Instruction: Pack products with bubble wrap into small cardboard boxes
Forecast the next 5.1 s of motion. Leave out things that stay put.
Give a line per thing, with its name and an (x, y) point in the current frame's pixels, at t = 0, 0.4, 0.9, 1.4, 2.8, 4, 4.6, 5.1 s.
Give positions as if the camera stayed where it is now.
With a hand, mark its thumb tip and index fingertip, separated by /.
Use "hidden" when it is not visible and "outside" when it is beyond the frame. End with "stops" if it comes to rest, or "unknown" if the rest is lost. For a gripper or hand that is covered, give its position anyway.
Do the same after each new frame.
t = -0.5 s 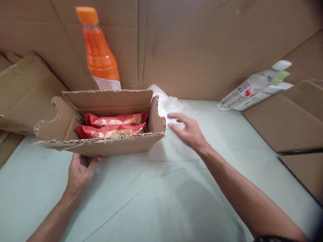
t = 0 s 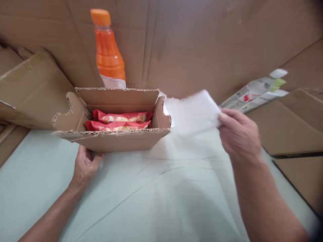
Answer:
cardboard box with red snack packets: (117, 123) (126, 124) (118, 108) (112, 103) stops
small bubble wrap strip: (194, 113) (163, 164) (163, 164) (163, 164) (121, 207) (122, 186) (120, 195) (124, 210)
left hand: (103, 152)/(94, 143) (102, 150)/(96, 140) (97, 143)/(86, 128) (99, 147)/(92, 129) outside/(113, 215) (111, 201)/(116, 193) (104, 210)/(104, 187) (113, 211)/(109, 180)
right hand: (214, 114)/(215, 113) (185, 149)/(185, 141) (147, 124)/(148, 122) (173, 162)/(161, 146) (150, 215)/(132, 193) (136, 209)/(130, 195) (134, 195)/(129, 188) (133, 209)/(132, 185)

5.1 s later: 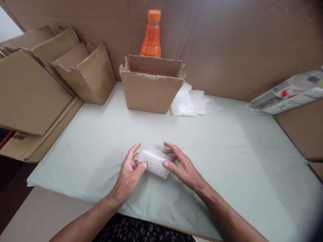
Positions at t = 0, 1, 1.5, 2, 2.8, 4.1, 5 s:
cardboard box with red snack packets: (150, 86) (149, 124) (143, 139) (142, 129) (203, 143) outside outside
small bubble wrap strip: (154, 162) (241, 149) (133, 140) (137, 141) (137, 141) hidden hidden
left hand: (146, 160)/(141, 143) (127, 138)/(141, 135) (102, 160)/(111, 162) (106, 159)/(96, 142) (162, 161)/(158, 144) (267, 139)/(268, 122) (204, 205)/(210, 194)
right hand: (162, 161)/(159, 149) (236, 151)/(225, 145) (145, 137)/(148, 140) unknown

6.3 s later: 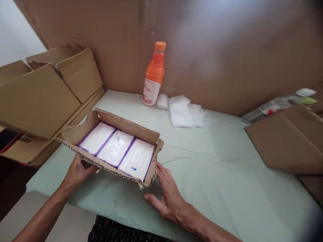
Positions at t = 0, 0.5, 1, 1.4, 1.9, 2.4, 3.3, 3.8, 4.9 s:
cardboard box with purple tissue packs: (114, 148) (156, 124) (144, 122) (146, 122) (153, 122) (164, 102) stops
wide bubble wrap sheet: (180, 111) (180, 111) (180, 111) (281, 131) (209, 160) (209, 160) (165, 173) (159, 157) (156, 161)
left hand: (102, 162)/(93, 151) (136, 142)/(130, 134) (130, 142)/(125, 138) (134, 141)/(128, 137) (135, 143)/(130, 135) (145, 116)/(141, 111) (146, 150)/(153, 139) (153, 171)/(157, 160) (136, 155)/(133, 155)
right hand: (148, 193)/(153, 162) (191, 138)/(187, 133) (198, 121)/(195, 122) outside (195, 145)/(191, 133) (176, 119)/(176, 112) (176, 175)/(170, 167) (192, 176)/(178, 168) (175, 159)/(173, 156)

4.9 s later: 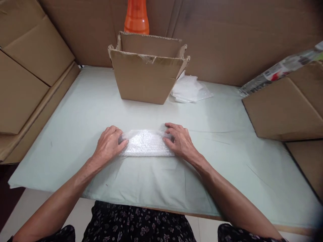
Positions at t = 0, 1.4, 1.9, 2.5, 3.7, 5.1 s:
cardboard box with purple tissue packs: (147, 71) (147, 71) (147, 71) (147, 71) (220, 143) outside
wide bubble wrap sheet: (146, 143) (151, 140) (153, 53) (153, 63) outside outside
left hand: (124, 140)/(121, 139) (126, 135)/(125, 127) (123, 42)/(127, 40) (144, 45)/(136, 55) (181, 151)/(172, 132) (305, 211)/(292, 168)
right hand: (167, 139)/(165, 136) (174, 141)/(172, 130) (175, 50)/(181, 49) (165, 33)/(173, 54) (248, 181)/(248, 183) outside

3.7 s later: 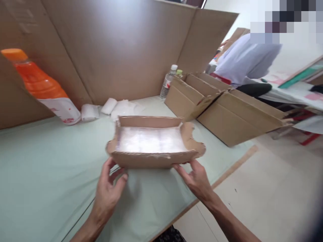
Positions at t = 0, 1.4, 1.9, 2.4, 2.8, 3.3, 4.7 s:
cardboard box with purple tissue packs: (153, 143) (225, 129) (226, 127) (198, 125) stops
cardboard box with white carton: outside outside outside outside outside outside (80, 150)
left hand: (125, 170)/(116, 156) (216, 156)/(199, 134) (210, 156)/(201, 139) (159, 225)/(164, 201) outside unknown
right hand: (175, 162)/(179, 162) (277, 120)/(242, 119) unknown

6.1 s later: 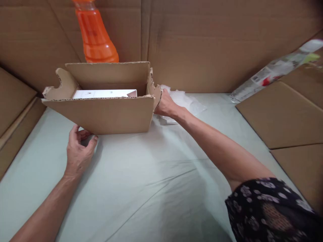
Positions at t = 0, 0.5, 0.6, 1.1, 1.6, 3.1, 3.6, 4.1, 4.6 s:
cardboard box with white carton: (105, 101) (110, 100) (112, 100) (103, 109) stops
long bubble wrap strip: (177, 99) (160, 79) (167, 75) (186, 156) (175, 158) (130, 192) (133, 205) (135, 205) (133, 197)
left hand: (97, 136)/(83, 122) (97, 134)/(87, 125) (96, 134)/(88, 125) (129, 192)/(92, 164) outside outside/(118, 232) outside/(117, 238) outside/(115, 215) outside/(119, 230)
right hand: (147, 104)/(147, 100) (156, 72)/(155, 79) (170, 76)/(167, 77) (223, 195)/(222, 190) unknown

